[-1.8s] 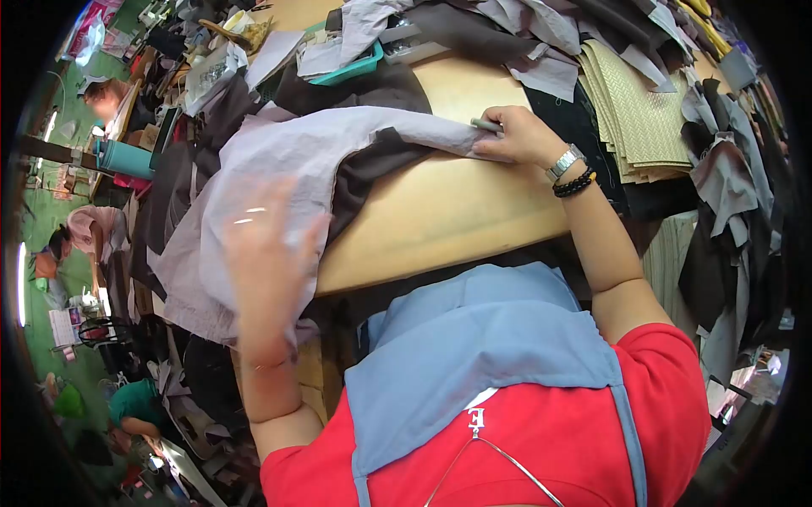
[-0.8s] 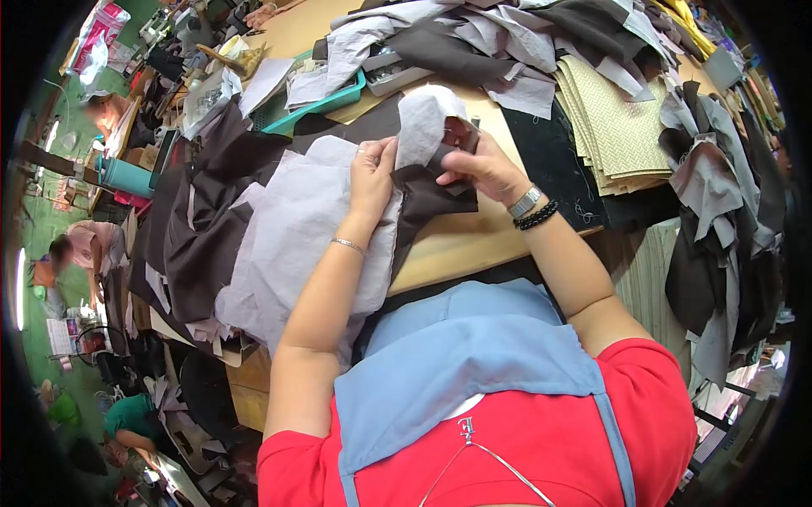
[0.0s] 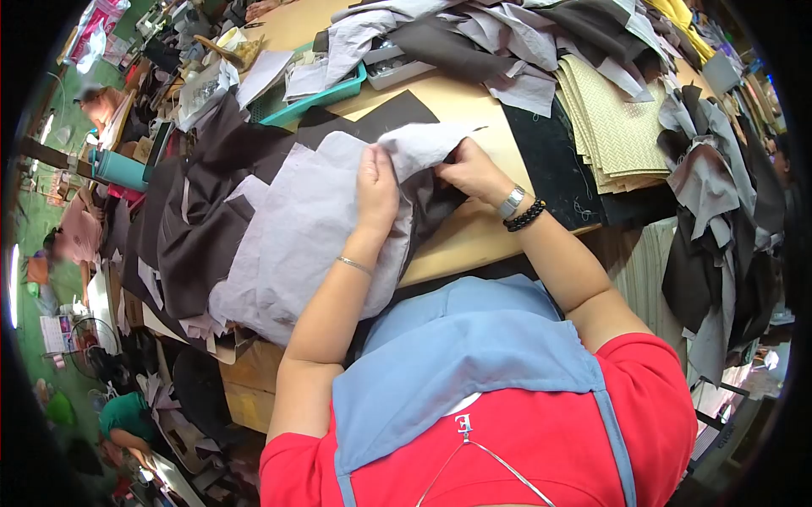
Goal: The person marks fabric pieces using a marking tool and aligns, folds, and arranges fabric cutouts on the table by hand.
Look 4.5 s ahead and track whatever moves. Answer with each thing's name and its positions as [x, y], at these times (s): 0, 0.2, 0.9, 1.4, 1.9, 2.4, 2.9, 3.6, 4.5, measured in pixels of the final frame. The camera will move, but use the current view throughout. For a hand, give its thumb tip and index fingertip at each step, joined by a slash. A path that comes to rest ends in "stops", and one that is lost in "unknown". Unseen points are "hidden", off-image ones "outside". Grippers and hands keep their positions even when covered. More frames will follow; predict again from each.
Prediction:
lavender and dark brown sewn fabric piece: [336, 222] [332, 221] [334, 226] [324, 231] [321, 218] [364, 230] [366, 242] [378, 240] [379, 245]
gray pen-shaped marking tool: [454, 155] [458, 144] [469, 230] [454, 221] [462, 138] [451, 140] hidden hidden [454, 185]
left hand: [379, 148]/[391, 150] [349, 143]/[360, 146] [394, 165]/[397, 164] [368, 155]/[376, 145] [357, 152]/[372, 132] [369, 150]/[386, 149] [325, 122]/[343, 108] [396, 143]/[407, 130] [432, 185]/[419, 168]
right hand: [419, 165]/[419, 145] [435, 157]/[441, 150] [451, 257]/[461, 229] [453, 252]/[459, 238] [429, 159]/[424, 141] [420, 151]/[422, 142] [418, 290]/[432, 272] [446, 142]/[441, 137] [466, 195]/[458, 178]

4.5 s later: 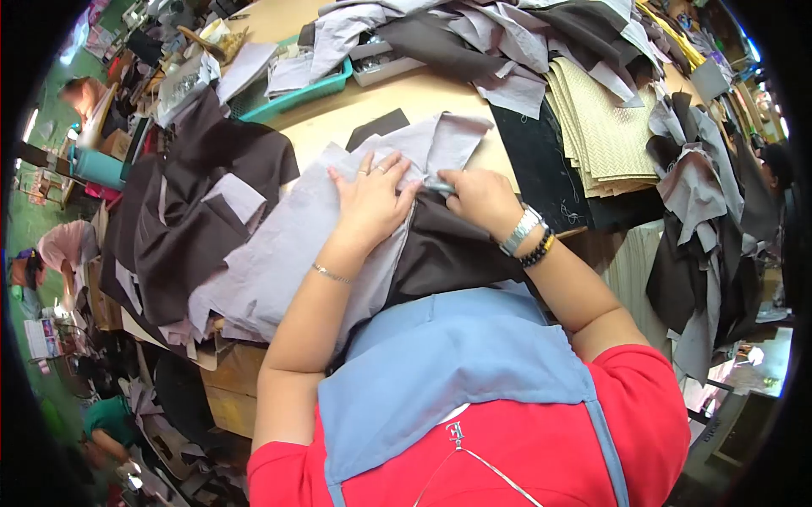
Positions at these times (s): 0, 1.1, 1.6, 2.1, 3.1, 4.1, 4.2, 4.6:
gray pen-shaped marking tool: [440, 186] [461, 172] [473, 125] [444, 229] [455, 184] [457, 192] [457, 195] [454, 184]
left hand: [417, 186]/[404, 168] [413, 216]/[403, 163] [418, 233]/[383, 181] [417, 231]/[384, 178] [420, 228]/[393, 172] [420, 224]/[394, 179] [419, 220]/[398, 194] [414, 215]/[400, 210]
right hand: [453, 197]/[444, 179] [451, 174]/[449, 146] [460, 132]/[468, 118] [432, 245]/[427, 222] [439, 191]/[437, 186] [438, 202]/[436, 195] [437, 203]/[436, 197] [435, 194]/[437, 186]

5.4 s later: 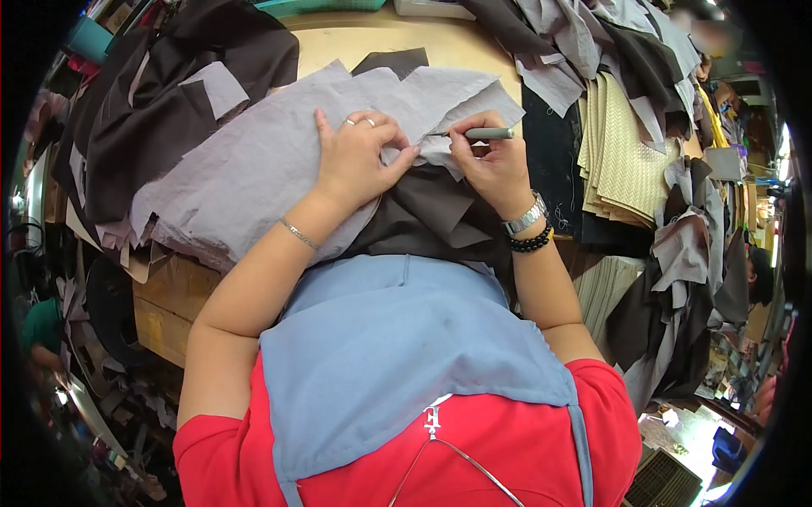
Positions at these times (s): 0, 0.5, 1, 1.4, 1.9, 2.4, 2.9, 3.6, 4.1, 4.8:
gray pen-shaped marking tool: [476, 133] [485, 127] [482, 113] [484, 91] [529, 112] [490, 123] [486, 121] [519, 106] [497, 118] [495, 117]
left hand: [411, 154]/[398, 150] [412, 156]/[398, 152] [418, 172]/[410, 119] unknown
right hand: [452, 138]/[457, 131] [459, 131]/[465, 125] [462, 117]/[469, 110] [473, 97]/[479, 94] [496, 112]/[513, 107] [461, 134]/[471, 124] [466, 127]/[474, 118] [494, 105]/[503, 99] [471, 119]/[480, 113] [469, 120]/[478, 115]

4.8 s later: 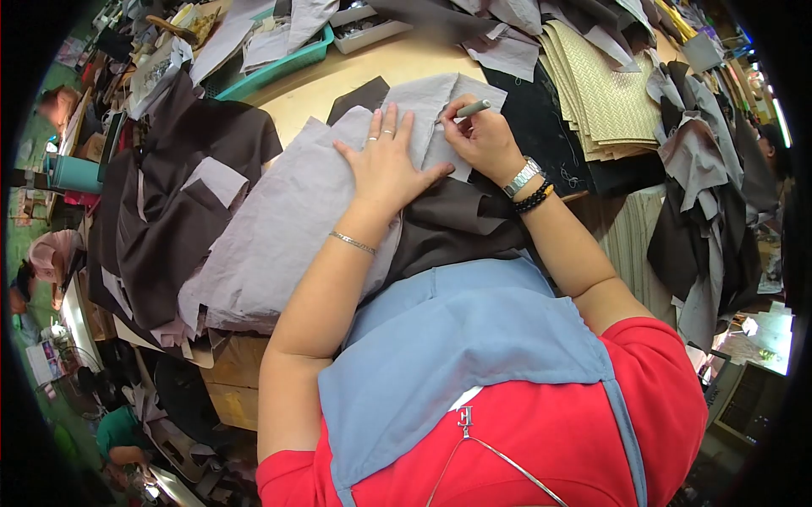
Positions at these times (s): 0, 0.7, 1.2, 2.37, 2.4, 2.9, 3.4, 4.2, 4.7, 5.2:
gray pen-shaped marking tool: [466, 112] [472, 116] [468, 115] [477, 110] [477, 111] [477, 112] [478, 112] [470, 113] [480, 96] [494, 91]
right hand: [444, 124]/[450, 116] [446, 129]/[451, 118] [444, 130]/[450, 118] [448, 124]/[453, 115] [448, 124]/[453, 115] [448, 124]/[453, 114] [449, 125]/[453, 116] [448, 123]/[450, 113] [457, 100]/[461, 94] [464, 97]/[471, 92]

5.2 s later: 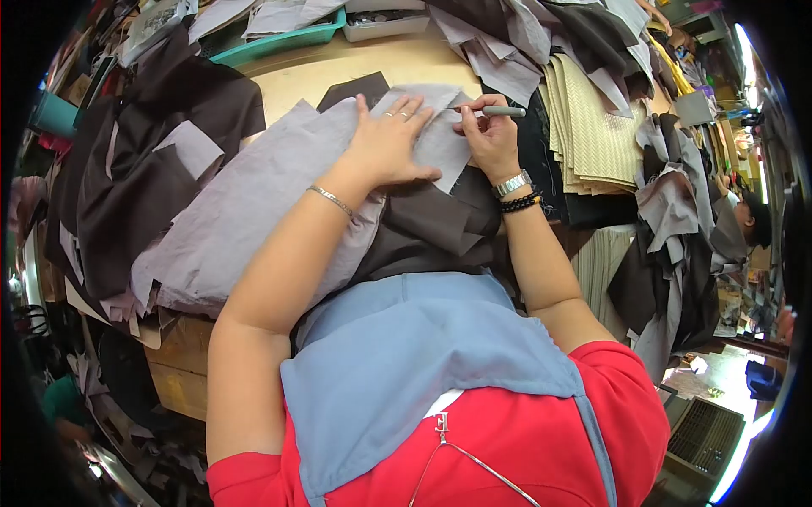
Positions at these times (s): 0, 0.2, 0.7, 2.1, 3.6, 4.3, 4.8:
gray pen-shaped marking tool: [492, 110] [489, 112] [483, 114] [480, 115] [514, 83] [459, 107] [480, 109]
right hand: [462, 109]/[470, 106] [459, 113]/[469, 108] [455, 114]/[465, 110] [453, 116]/[463, 113] [487, 77]/[494, 76] [440, 129]/[429, 124] [477, 119]/[462, 121]

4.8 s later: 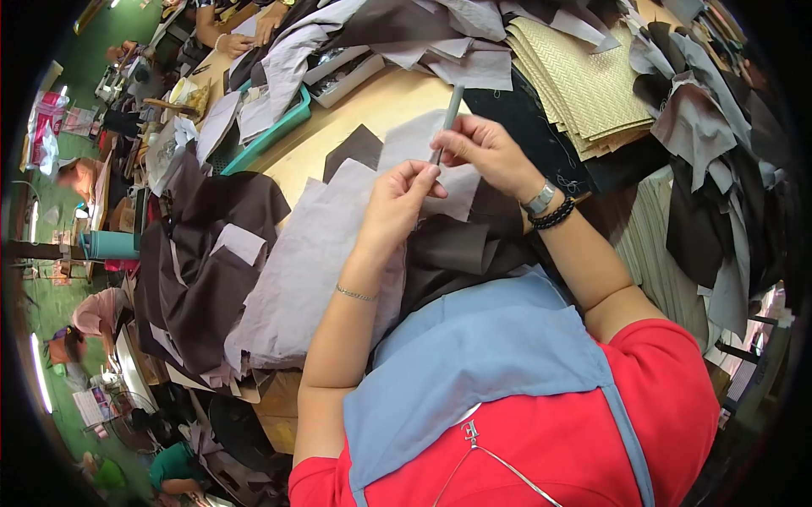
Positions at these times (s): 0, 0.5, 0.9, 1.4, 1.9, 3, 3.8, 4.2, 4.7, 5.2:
gray pen-shaped marking tool: [448, 124] [458, 121] [490, 92] [511, 97] stops
left hand: [432, 168]/[439, 178] [448, 165]/[458, 178] [414, 188]/[412, 178] [323, 249]/[295, 223] [388, 156]/[397, 135] [404, 175]/[425, 151] [405, 175]/[422, 149] [429, 168]/[430, 143] [449, 157]/[432, 130] [447, 166]/[429, 129]
right hand: [443, 139]/[434, 144] [456, 128]/[455, 138] [484, 107]/[490, 114] [448, 185]/[447, 169] [446, 166]/[449, 155] [449, 160]/[437, 145] [447, 156]/[441, 135] [446, 155]/[441, 132] [448, 144]/[445, 113] [450, 143]/[441, 118]

